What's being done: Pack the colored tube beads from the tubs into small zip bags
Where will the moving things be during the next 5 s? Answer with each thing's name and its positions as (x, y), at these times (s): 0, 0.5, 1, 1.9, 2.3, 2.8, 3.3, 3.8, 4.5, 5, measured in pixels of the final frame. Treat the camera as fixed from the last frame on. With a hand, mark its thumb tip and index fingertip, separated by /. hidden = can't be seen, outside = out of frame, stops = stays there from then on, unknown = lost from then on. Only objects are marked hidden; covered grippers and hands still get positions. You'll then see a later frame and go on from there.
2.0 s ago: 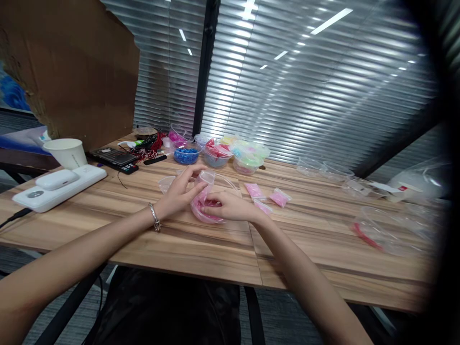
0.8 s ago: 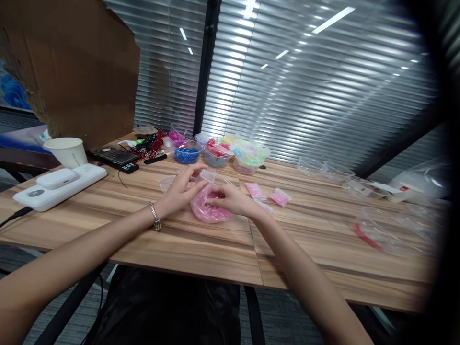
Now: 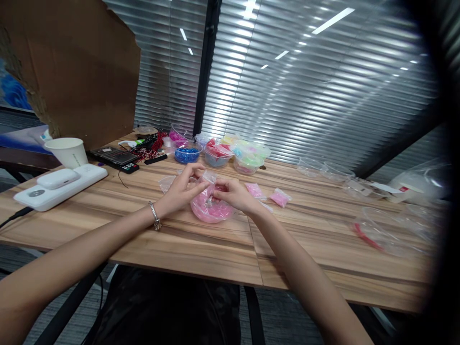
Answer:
small clear zip bag: (207, 179) (209, 183) (211, 192) (208, 191) (206, 189) (206, 189) (204, 187) (206, 187) (206, 183) (200, 178)
left hand: (209, 184)/(206, 169) (210, 186)/(209, 174) (214, 194)/(218, 185) (210, 188)/(209, 183) (208, 185)/(207, 179) (208, 185)/(209, 176) (206, 182)/(209, 172) (206, 182)/(209, 174) (206, 183)/(206, 167) (205, 182)/(196, 170)
right hand: (210, 193)/(207, 194) (211, 191)/(209, 190) (214, 183)/(207, 179) (217, 181)/(205, 177) (220, 177)/(207, 175) (220, 179)/(211, 172) (214, 185)/(205, 172) (217, 180)/(208, 177) (218, 184)/(217, 162) (210, 190)/(208, 179)

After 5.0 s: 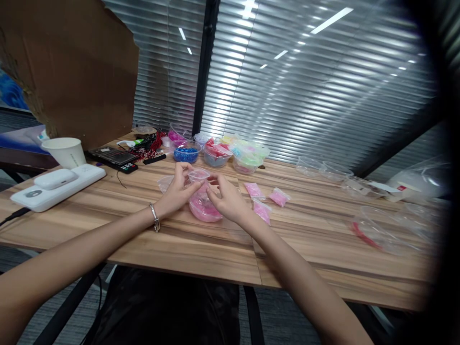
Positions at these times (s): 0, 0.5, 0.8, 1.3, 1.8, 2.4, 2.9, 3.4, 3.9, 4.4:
left hand: (203, 182)/(195, 170) (207, 186)/(204, 172) (207, 184)/(205, 174) (206, 183)/(203, 173) (206, 183)/(202, 172) (206, 183)/(205, 173) (207, 183)/(204, 174) (208, 184)/(207, 177) (209, 185)/(210, 180) (209, 185)/(212, 181)
right hand: (209, 190)/(207, 179) (202, 210)/(203, 192) (205, 209)/(208, 198) (208, 203)/(209, 202) (209, 192)/(206, 191) (209, 186)/(208, 187) (211, 180)/(211, 181) stops

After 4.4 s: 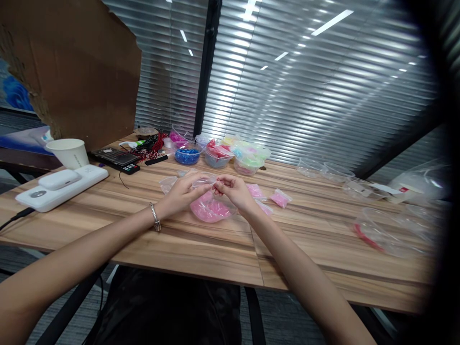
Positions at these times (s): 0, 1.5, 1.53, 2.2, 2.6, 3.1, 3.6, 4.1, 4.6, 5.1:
left hand: (211, 186)/(214, 182) (211, 186)/(213, 186) (211, 187)/(213, 185) (212, 200)/(205, 192) (213, 202)/(211, 187) (212, 200)/(208, 191) (212, 195)/(213, 191) (213, 192)/(210, 197) (213, 198)/(211, 197) (212, 198)/(212, 195)
right hand: (213, 182)/(213, 183) (214, 182)/(212, 183) (214, 181)/(212, 183) (214, 185)/(208, 181) (211, 188)/(201, 184) (211, 189)/(198, 183) (212, 189)/(202, 188) stops

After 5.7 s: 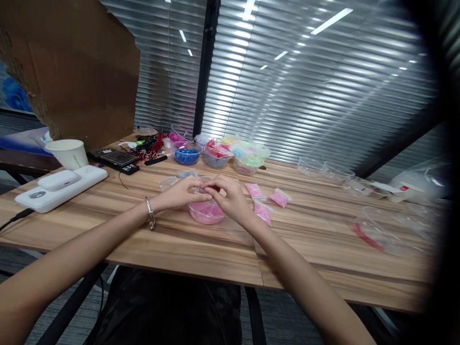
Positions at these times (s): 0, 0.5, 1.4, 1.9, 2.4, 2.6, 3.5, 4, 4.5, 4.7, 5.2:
left hand: (211, 198)/(212, 193) (212, 199)/(210, 194) (211, 202)/(212, 187) (212, 203)/(215, 187) (211, 203)/(211, 187) (210, 202)/(210, 187) (211, 201)/(215, 185) (210, 189)/(206, 185) (213, 195)/(208, 185) (215, 199)/(210, 187) (215, 201)/(210, 189)
right hand: (207, 189)/(202, 188) (213, 187)/(201, 179) (211, 190)/(200, 190) (209, 189)/(202, 186) (208, 191)/(198, 184) (209, 190)/(199, 183) (216, 196)/(199, 187) (218, 188)/(211, 172) (203, 214)/(197, 202) (203, 218)/(196, 202) (207, 216)/(201, 209)

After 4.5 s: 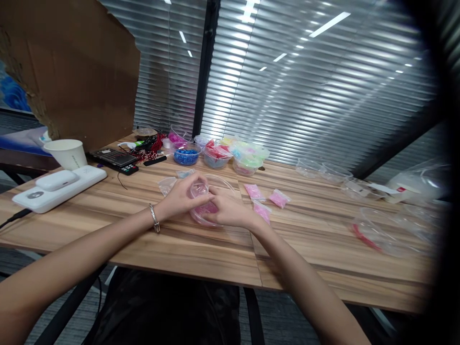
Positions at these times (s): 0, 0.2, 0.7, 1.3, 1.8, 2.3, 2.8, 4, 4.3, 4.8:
right hand: (202, 214)/(196, 202) (202, 219)/(195, 203) (206, 217)/(200, 210) (207, 207)/(202, 207) (203, 205)/(208, 211) (203, 204)/(207, 212) (203, 208)/(205, 215) (210, 166)/(220, 179) (202, 153)/(212, 166) (207, 151)/(213, 163)

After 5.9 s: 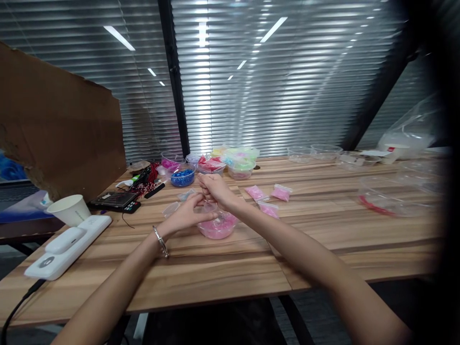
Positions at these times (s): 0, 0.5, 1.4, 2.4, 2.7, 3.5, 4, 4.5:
left hand: (219, 214)/(215, 198) (218, 213)/(213, 202) (216, 208)/(212, 200) (216, 208)/(210, 199) (216, 210)/(207, 196) (209, 207)/(209, 190) (215, 210)/(208, 189) (216, 211)/(212, 192)
right hand: (197, 174)/(206, 185) (197, 175)/(207, 186) (198, 174)/(204, 188) (197, 183)/(203, 195) (197, 190)/(206, 200) (204, 194)/(200, 195) (195, 187)/(204, 200) (202, 196)/(207, 204)

